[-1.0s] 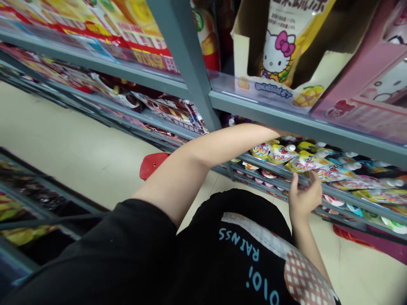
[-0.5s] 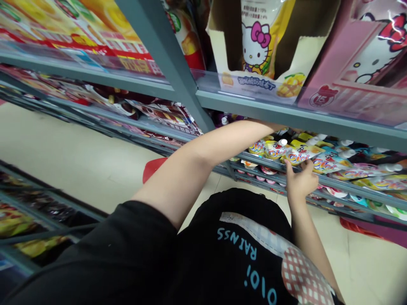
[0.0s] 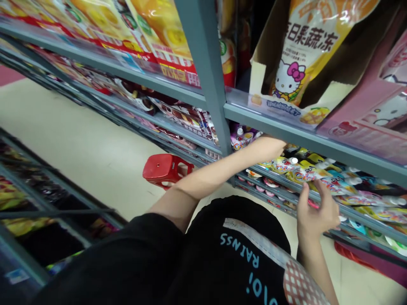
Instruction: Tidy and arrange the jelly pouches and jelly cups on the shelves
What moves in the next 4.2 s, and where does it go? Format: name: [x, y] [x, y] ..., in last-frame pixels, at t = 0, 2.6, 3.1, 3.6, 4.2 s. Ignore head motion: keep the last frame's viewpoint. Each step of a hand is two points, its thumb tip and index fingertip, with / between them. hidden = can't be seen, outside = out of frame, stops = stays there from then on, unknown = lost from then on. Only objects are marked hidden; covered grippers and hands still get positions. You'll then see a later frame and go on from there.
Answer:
yellow spouted jelly pouch: hidden [268, 159] [271, 161] [279, 160] [278, 165]
left hand: [280, 146]/[284, 146] [260, 161]/[260, 155] [264, 158]/[266, 155] [272, 159]/[270, 153] [272, 161]/[272, 160]
right hand: [303, 185]/[317, 179] [279, 151]/[286, 148] [284, 152]/[286, 150] [298, 161]/[294, 153] [289, 165]/[293, 166]

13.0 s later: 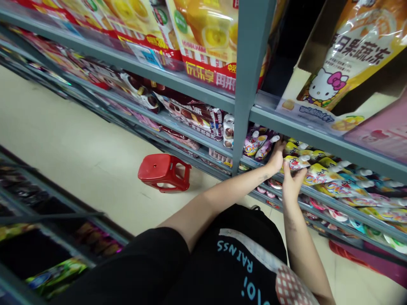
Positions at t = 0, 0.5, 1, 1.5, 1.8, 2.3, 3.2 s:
purple spouted jelly pouch: [265, 149] [265, 149] [265, 145] [264, 149] [265, 156] [271, 155] [272, 154]
left hand: [283, 143]/[287, 134] [272, 178]/[269, 156] [256, 171]/[249, 149] [258, 173]/[251, 151] [258, 174]/[249, 149] [264, 141]/[267, 133] [265, 145]/[264, 146]
right hand: [287, 164]/[296, 162] [273, 183]/[297, 173] [257, 147]/[274, 137] [254, 147]/[268, 150] [262, 154]/[269, 157] [264, 154]/[270, 157] [271, 152]/[276, 139]

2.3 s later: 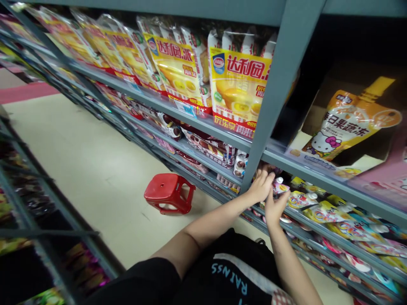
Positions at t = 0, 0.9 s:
left hand: [272, 175]/[274, 167] [273, 179]/[272, 179]
right hand: [272, 186]/[278, 189] [279, 185]/[283, 173]

